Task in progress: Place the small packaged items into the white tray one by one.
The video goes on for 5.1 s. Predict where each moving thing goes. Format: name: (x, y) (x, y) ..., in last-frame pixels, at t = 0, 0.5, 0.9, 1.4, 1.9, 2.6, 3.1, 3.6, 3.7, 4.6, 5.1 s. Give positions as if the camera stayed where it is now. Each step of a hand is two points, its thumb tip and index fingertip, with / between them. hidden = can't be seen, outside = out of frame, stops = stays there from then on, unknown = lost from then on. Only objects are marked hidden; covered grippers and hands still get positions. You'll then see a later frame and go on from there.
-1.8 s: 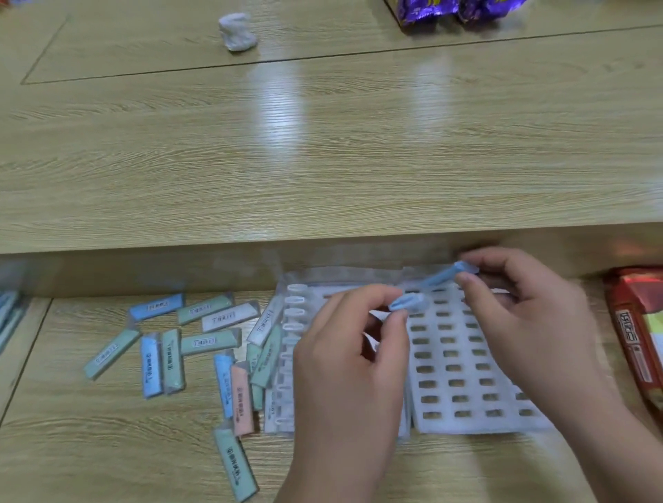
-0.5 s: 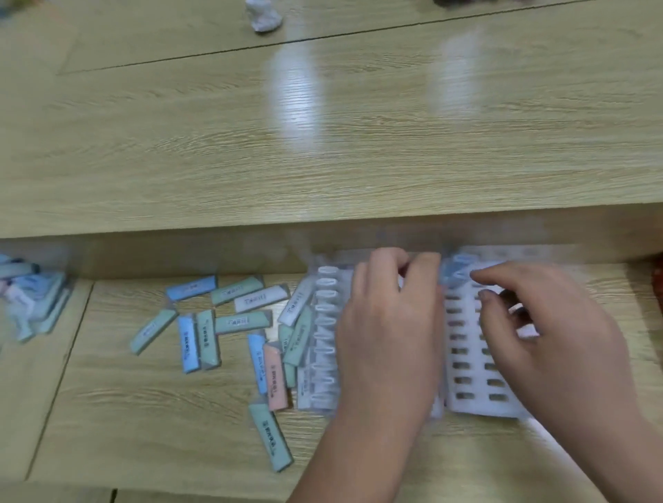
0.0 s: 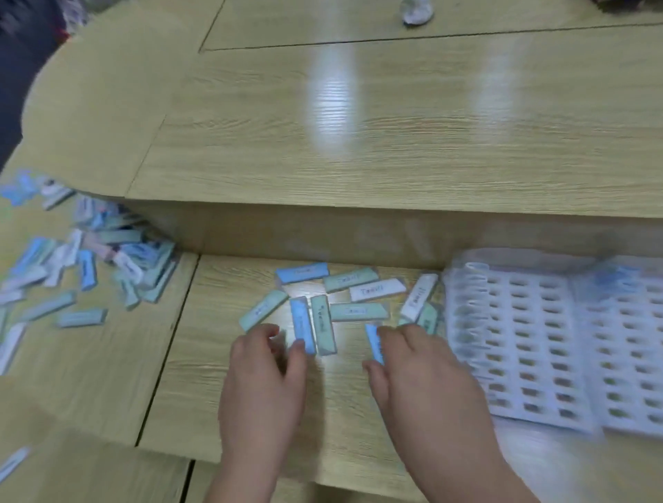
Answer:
blue wrapped eraser: (302, 326) (301, 318) (384, 288) outside (626, 310) (619, 316) stops
blue wrapped eraser: (374, 341) (357, 327) (491, 311) outside (638, 303) (616, 303) stops
green wrapped eraser: (323, 325) (323, 325) (323, 325) (323, 325) (323, 325) (323, 325) (319, 312) (404, 295) (463, 276) (544, 292) (570, 274)
green wrapped eraser: (398, 431) (398, 431) (398, 431) (398, 431) (398, 431) (386, 416) (378, 405) (546, 395) (609, 343) (580, 268) (570, 267)
left hand: (301, 339)/(281, 328) (292, 327)/(286, 324) (389, 307)/(397, 284) outside (635, 314)/(642, 300) (534, 349)/(519, 328) (325, 322)/(308, 322) (420, 301)/(420, 284) (476, 288)/(481, 275) (545, 297)/(547, 277) (583, 279)/(587, 271)
right hand: (355, 355)/(369, 329) (347, 321)/(356, 315) (488, 326)/(495, 308) outside (647, 314)/(632, 303) (625, 351)/(599, 332) (356, 418)/(382, 388) (537, 391)/(541, 340) (594, 325)/(619, 301) (599, 268)/(598, 256) (591, 289)/(584, 266)

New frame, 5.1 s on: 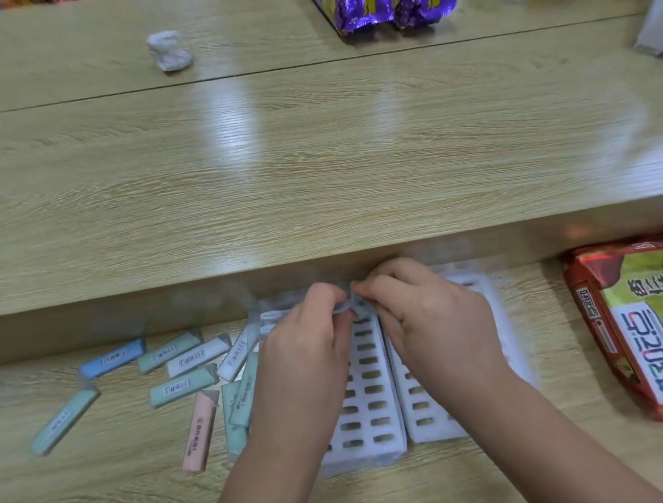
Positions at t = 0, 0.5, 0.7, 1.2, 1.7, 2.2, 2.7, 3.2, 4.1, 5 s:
green wrapped eraser: (345, 305) (358, 303) (363, 305) (363, 308) stops
green wrapped eraser: (183, 386) (183, 386) (183, 386) (183, 386) (183, 386) (139, 404) (95, 402) (93, 358) (359, 326) (369, 339)
green wrapped eraser: (234, 423) (234, 423) (234, 423) (234, 423) (234, 423) (194, 410) (158, 418) (138, 405) (379, 321) (367, 326)
left hand: (352, 309)/(346, 304) (348, 327)/(355, 307) (350, 324)/(357, 308) (336, 363)/(353, 304) (159, 408)/(157, 384) (132, 412)/(133, 405) (102, 412)/(99, 406) (120, 374)/(106, 369) (355, 334)/(360, 356) (350, 364)/(351, 333)
right hand: (372, 312)/(357, 293) (381, 299)/(373, 299) (386, 300)/(377, 300) (394, 315)/(370, 297) (196, 487)/(198, 439) (202, 479)/(178, 422) (143, 429)/(161, 406) (114, 432)/(114, 387) (385, 331)/(384, 312) (425, 354)/(383, 296)

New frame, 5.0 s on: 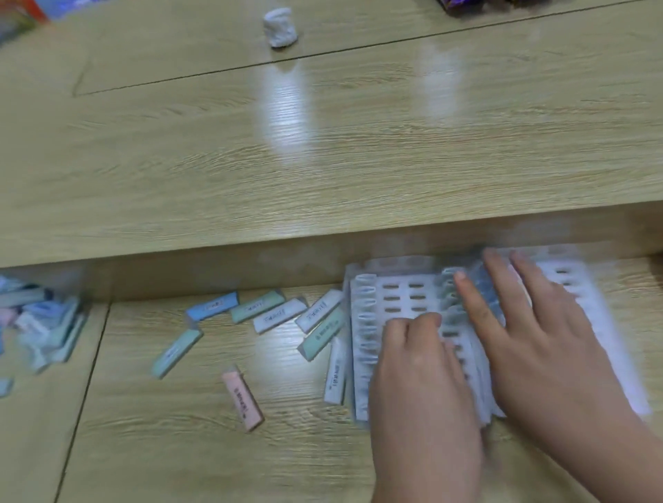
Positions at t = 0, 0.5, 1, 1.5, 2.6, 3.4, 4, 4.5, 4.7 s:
pink wrapped eraser: (242, 399) (242, 399) (247, 385) (506, 403) (584, 277) (598, 259) (566, 265) (580, 261) (580, 261)
green wrapped eraser: (176, 353) (183, 344) (188, 331) (355, 330) (454, 331) (454, 328) (457, 325) (462, 329) (462, 329)
left hand: (446, 330)/(447, 302) (176, 359)/(163, 338) (186, 343)/(183, 329) (355, 327)/(365, 305) (461, 343)/(470, 328) (454, 340)/(450, 325) (459, 336)/(452, 323) (241, 345)/(225, 316) (232, 328)/(228, 306)
right hand: (520, 332)/(475, 273) (229, 382)/(245, 370) (214, 385)/(218, 365) (491, 391)/(511, 366) (621, 273)/(628, 259) (633, 255)/(649, 240) (601, 258)/(593, 254) (318, 374)/(298, 347) (264, 332)/(263, 291)

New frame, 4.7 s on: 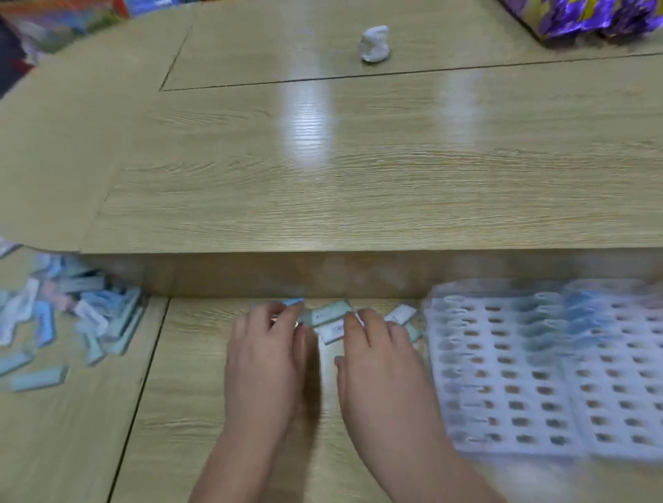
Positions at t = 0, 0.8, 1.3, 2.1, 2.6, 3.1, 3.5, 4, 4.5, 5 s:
green wrapped eraser: (411, 333) (411, 333) (411, 333) (411, 333) (411, 333) (411, 333) (411, 333) (411, 333) (342, 360) (643, 385)
white wrapped eraser: (331, 332) (306, 351) (414, 360) (523, 372) (495, 313) stops
white wrapped eraser: (400, 315) (344, 341) (547, 390) (543, 318) (503, 302) (500, 297) (492, 304) stops
green wrapped eraser: (330, 313) (330, 313) (330, 313) (330, 313) (330, 313) (330, 313) (330, 313) (330, 313) (320, 329) (501, 342)
left hand: (299, 335)/(295, 312) (299, 360)/(296, 352) (430, 359)/(426, 356) (527, 378)/(534, 362) (499, 313)/(495, 304) (488, 327)/(485, 323) (491, 330)/(488, 323) (306, 332)/(302, 312) (317, 337)/(319, 316) (511, 352)/(536, 339)
right hand: (347, 343)/(344, 300) (326, 337)/(338, 322) (558, 397)/(514, 362) (556, 314)/(553, 290) (516, 302)/(510, 292) (523, 309)/(510, 289) (515, 311)/(503, 301) (415, 371)/(392, 362) (354, 350)/(341, 340) (662, 394)/outside

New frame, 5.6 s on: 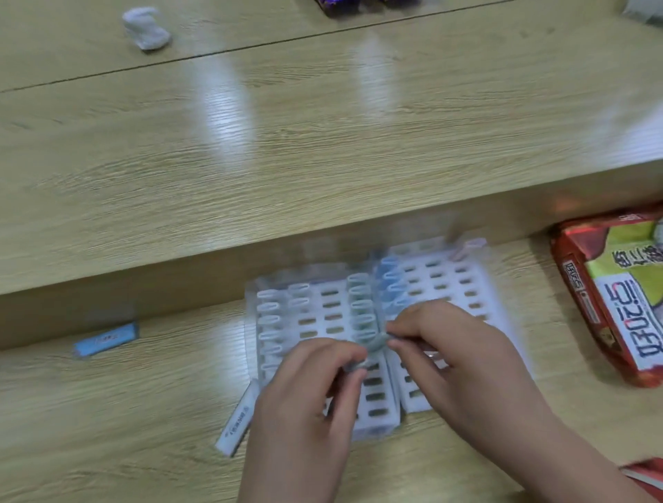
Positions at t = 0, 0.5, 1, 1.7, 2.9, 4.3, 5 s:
green wrapped eraser: (357, 364) (365, 363) (372, 362) stops
blue wrapped eraser: (106, 340) (106, 340) (106, 340) (135, 376) (297, 373) (409, 314) (407, 317)
white wrapped eraser: (238, 418) (238, 418) (238, 418) (185, 418) hidden hidden hidden
left hand: (363, 369)/(372, 352) (386, 406)/(387, 381) (154, 411)/(158, 395) (126, 382)/(124, 357) (284, 379)/(290, 363) (388, 368)/(387, 333) (388, 374)/(385, 335)
right hand: (391, 338)/(387, 334) (408, 347)/(383, 336) outside/(170, 465) (164, 436)/(162, 380) (390, 375)/(379, 363) (455, 322)/(424, 295) (417, 324)/(406, 316)

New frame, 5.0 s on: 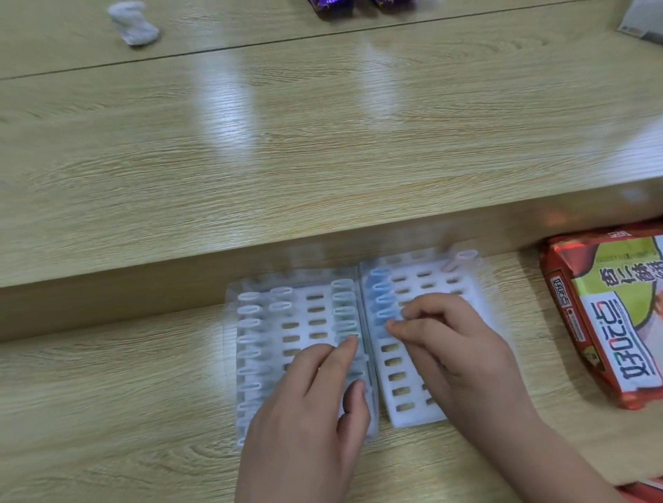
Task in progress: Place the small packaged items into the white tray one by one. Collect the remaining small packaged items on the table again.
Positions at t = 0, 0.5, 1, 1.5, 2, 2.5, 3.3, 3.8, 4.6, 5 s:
blue wrapped eraser: (387, 330) (387, 346) hidden hidden hidden hidden hidden hidden hidden hidden
left hand: (365, 388)/(365, 347) (204, 474)/(175, 450) unknown
right hand: (398, 337)/(387, 328) (407, 441)/(381, 405) unknown

